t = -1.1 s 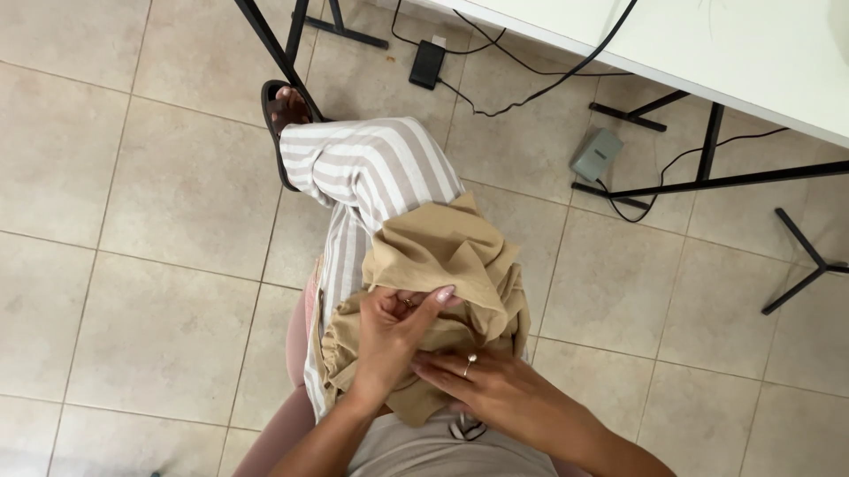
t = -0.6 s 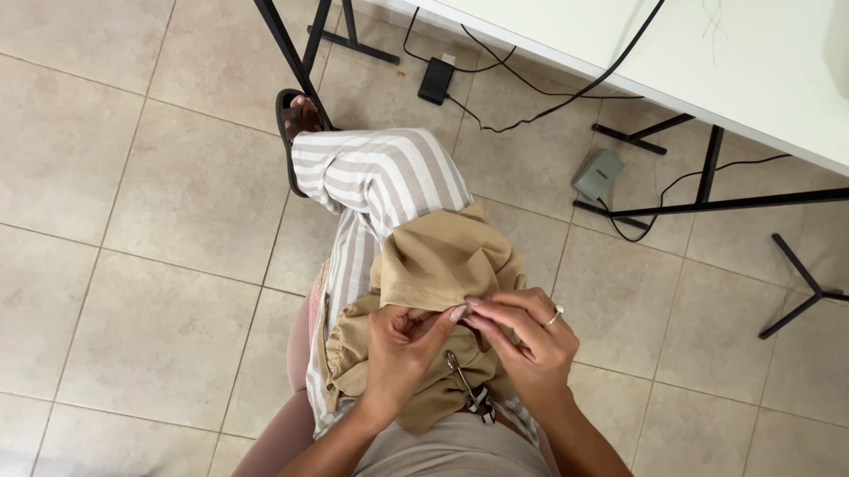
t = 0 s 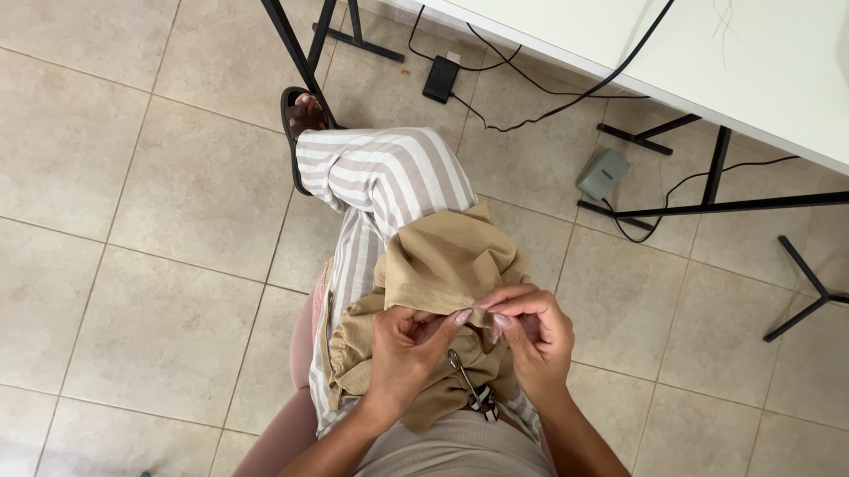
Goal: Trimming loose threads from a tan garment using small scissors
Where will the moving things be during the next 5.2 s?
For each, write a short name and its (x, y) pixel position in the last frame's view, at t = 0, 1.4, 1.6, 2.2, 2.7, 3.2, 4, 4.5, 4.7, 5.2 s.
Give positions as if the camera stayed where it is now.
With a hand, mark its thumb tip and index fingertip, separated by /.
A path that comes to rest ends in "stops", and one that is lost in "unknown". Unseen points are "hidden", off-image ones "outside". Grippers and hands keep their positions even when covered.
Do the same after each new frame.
tan garment: (435, 302) (437, 303) (440, 303) (440, 303) (432, 313) (435, 313) hidden hidden hidden (420, 404)
left hand: (465, 317)/(445, 347) (456, 312)/(444, 316) (418, 283)/(412, 274) (420, 293)/(414, 266) (448, 318)/(451, 299) (433, 315)/(450, 299) unknown
right hand: (505, 313)/(502, 315) (478, 318)/(480, 316) (500, 305)/(503, 307) (483, 313)/(496, 324) (489, 316)/(469, 289) (512, 282)/(501, 287) unknown

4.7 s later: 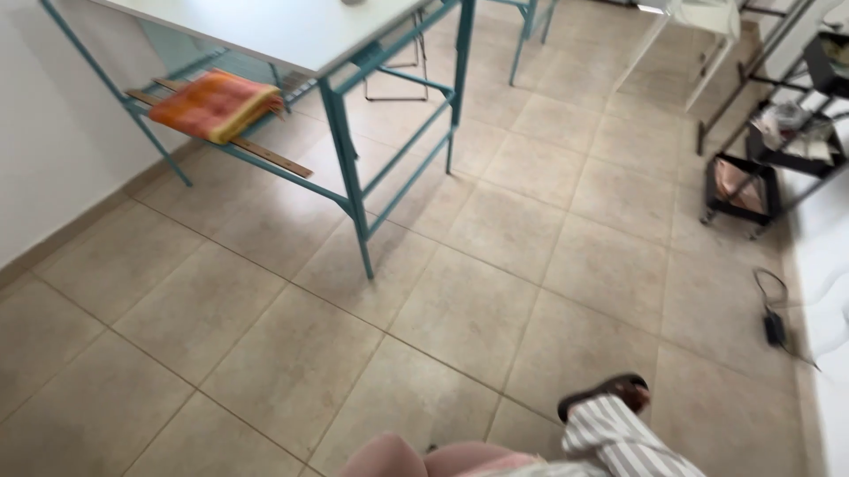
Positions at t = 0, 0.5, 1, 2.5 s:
tan garment: hidden (492, 411) (483, 402) (463, 378)

